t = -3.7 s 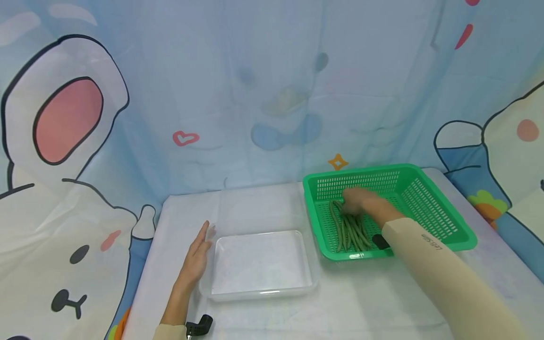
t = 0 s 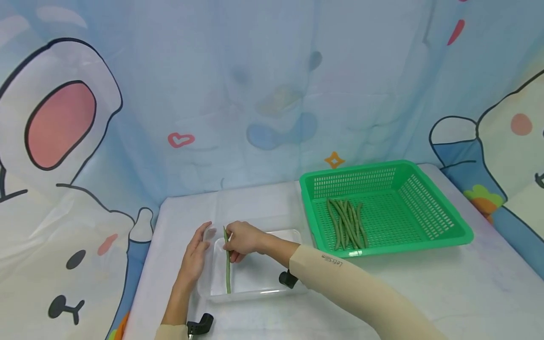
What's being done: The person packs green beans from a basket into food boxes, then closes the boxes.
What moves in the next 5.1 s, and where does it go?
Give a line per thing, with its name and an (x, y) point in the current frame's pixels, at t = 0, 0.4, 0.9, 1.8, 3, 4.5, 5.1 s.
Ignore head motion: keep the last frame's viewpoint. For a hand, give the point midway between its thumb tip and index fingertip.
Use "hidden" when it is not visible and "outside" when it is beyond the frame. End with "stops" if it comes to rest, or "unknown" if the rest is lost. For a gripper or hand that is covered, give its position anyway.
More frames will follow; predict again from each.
right hand: (242, 244) (241, 244) (239, 244) (252, 213) (309, 178) (338, 204) (341, 207)

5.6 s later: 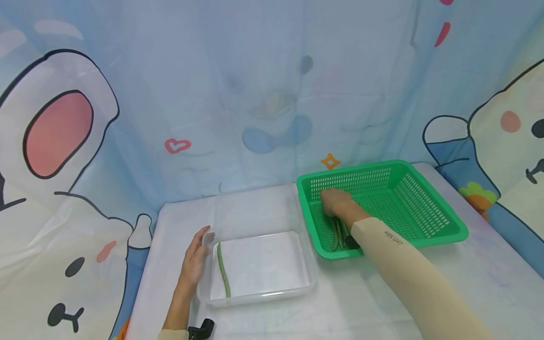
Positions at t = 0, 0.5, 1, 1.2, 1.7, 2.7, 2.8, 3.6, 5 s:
green bean: hidden hidden (324, 214) (322, 210) (316, 198) (280, 203) (276, 204) (251, 233) (235, 263)
right hand: (340, 205) (333, 201) (329, 196) (329, 191) (318, 178) (284, 184) (282, 186) (259, 212) (249, 242)

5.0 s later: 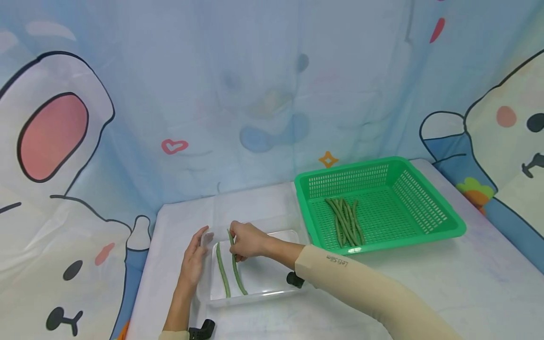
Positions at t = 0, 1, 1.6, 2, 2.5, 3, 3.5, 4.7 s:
right hand: (248, 242) (257, 256) (250, 245) (251, 235) (263, 220) (269, 206) (281, 196) (315, 180)

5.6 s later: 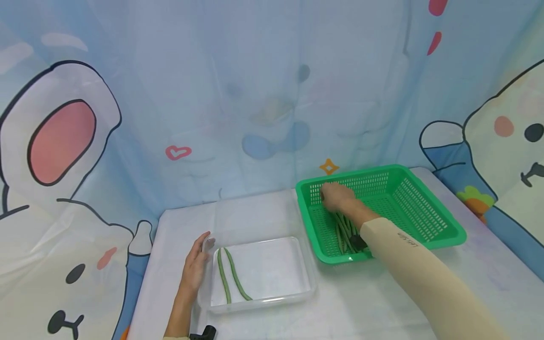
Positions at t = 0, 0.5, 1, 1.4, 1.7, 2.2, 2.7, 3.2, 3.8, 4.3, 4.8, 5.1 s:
green bean: hidden hidden hidden hidden hidden hidden (333, 207) (326, 202) (303, 199) (284, 206) (267, 220) (261, 229)
right hand: (338, 200) (339, 202) (343, 203) (343, 204) (343, 204) (342, 199) (334, 190) (323, 183) (304, 181) (286, 184) (268, 197) (263, 205)

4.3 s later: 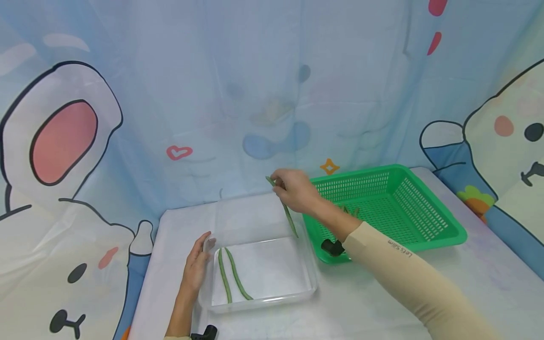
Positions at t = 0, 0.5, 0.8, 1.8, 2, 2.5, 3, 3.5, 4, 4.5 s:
green bean: (285, 206) (268, 220) (261, 229) (246, 254) (245, 257) (245, 264) (248, 268) (247, 268) (244, 273) (244, 273)
right hand: (287, 184) (269, 197) (264, 204) (254, 229) (254, 232) (255, 243) (257, 247) (256, 246) (258, 244) (260, 228)

